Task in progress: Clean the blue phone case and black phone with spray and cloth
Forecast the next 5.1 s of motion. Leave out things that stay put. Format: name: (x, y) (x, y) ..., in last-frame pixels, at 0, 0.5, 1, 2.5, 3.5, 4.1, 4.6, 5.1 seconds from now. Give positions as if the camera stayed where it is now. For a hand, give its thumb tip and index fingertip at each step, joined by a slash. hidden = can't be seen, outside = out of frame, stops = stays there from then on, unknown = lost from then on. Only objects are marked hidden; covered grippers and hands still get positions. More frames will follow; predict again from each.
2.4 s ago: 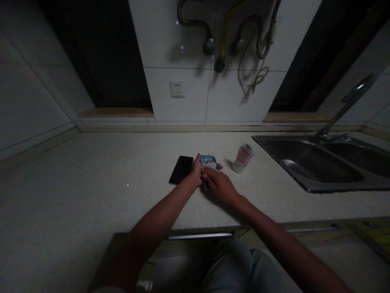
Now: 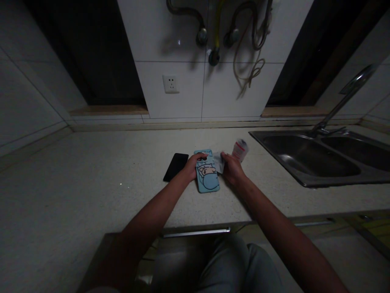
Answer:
blue cartoon phone case: (207, 171) (205, 172) (206, 177) (202, 169) (202, 162) (205, 164) (204, 164) (205, 167)
white cleaning cloth: (218, 162) (200, 156) (202, 156) (205, 167) (196, 169) (204, 176) (204, 177) (210, 171)
left hand: (207, 156)/(205, 156) (201, 151)/(209, 151) (196, 147)/(211, 149) (197, 149)/(210, 150) (190, 148)/(205, 152) (195, 148)/(211, 150) stops
right hand: (220, 152)/(220, 156) (205, 166)/(198, 161) (203, 168)/(201, 153) (206, 177)/(205, 165) (195, 189)/(191, 175) (201, 195)/(198, 188) (203, 196)/(199, 184) (206, 190)/(206, 172)

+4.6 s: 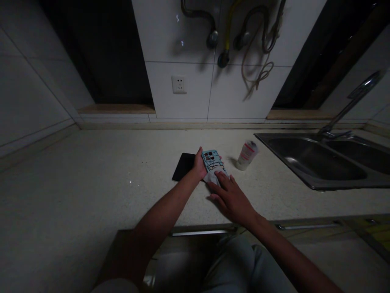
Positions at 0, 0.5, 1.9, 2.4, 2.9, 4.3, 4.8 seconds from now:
blue cartoon phone case: (213, 164) (214, 168) (216, 172) (220, 172) (220, 168) (223, 181) (223, 181)
black phone: (183, 166) (183, 166) (183, 166) (183, 166) (183, 166) (188, 169) (196, 163)
white cleaning cloth: (213, 177) (219, 171) hidden hidden (231, 187) (229, 181) (229, 181)
left hand: (202, 149)/(217, 150) (203, 149)/(218, 152) (203, 148)/(216, 152) (210, 147)/(221, 157) (217, 156)/(212, 152) (198, 164)/(188, 156) (203, 152)/(199, 153)
right hand: (212, 196)/(208, 184) (216, 190)/(214, 172) (220, 195)/(221, 178) (219, 192)/(223, 175) (232, 178)/(226, 182) (237, 177)/(233, 180) (237, 178)/(233, 181)

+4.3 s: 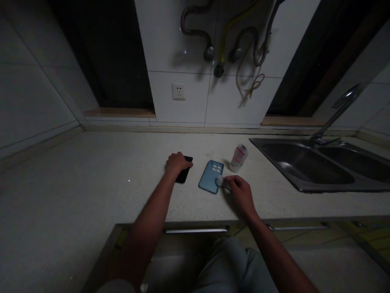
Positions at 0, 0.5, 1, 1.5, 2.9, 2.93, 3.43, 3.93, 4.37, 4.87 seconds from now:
black phone: (184, 170) (191, 164) (195, 167) (196, 172) stops
white cleaning cloth: (221, 181) (221, 181) (219, 182) (223, 176) (200, 156) (200, 154) (191, 173) (203, 152) (190, 161) (204, 161)
left hand: (193, 166)/(185, 158) (198, 154)/(195, 155) (190, 150)/(196, 154) (192, 153)/(202, 158) (190, 152)/(203, 156) stops
right hand: (228, 177)/(225, 181) (228, 178)/(225, 181) (228, 178)/(225, 182) (229, 177)/(227, 175) (201, 167)/(196, 159) (200, 166)/(196, 157) (196, 181)/(190, 182) (203, 163)/(200, 153) (191, 174)/(185, 169) (209, 159)/(205, 163)

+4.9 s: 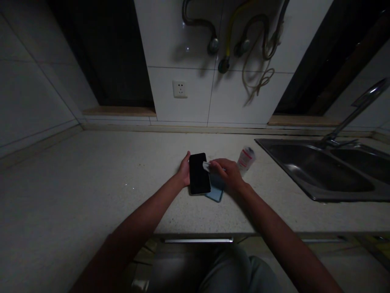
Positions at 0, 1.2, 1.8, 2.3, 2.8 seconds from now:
black phone: (199, 174) (197, 170) (208, 183) (207, 177) (205, 169)
white cleaning cloth: (207, 165) (208, 172) (195, 161) (205, 162) (196, 176)
right hand: (212, 163)/(207, 167) (209, 167)/(205, 175) (199, 176)/(192, 166) (215, 159)/(206, 158) (204, 179)/(198, 184)

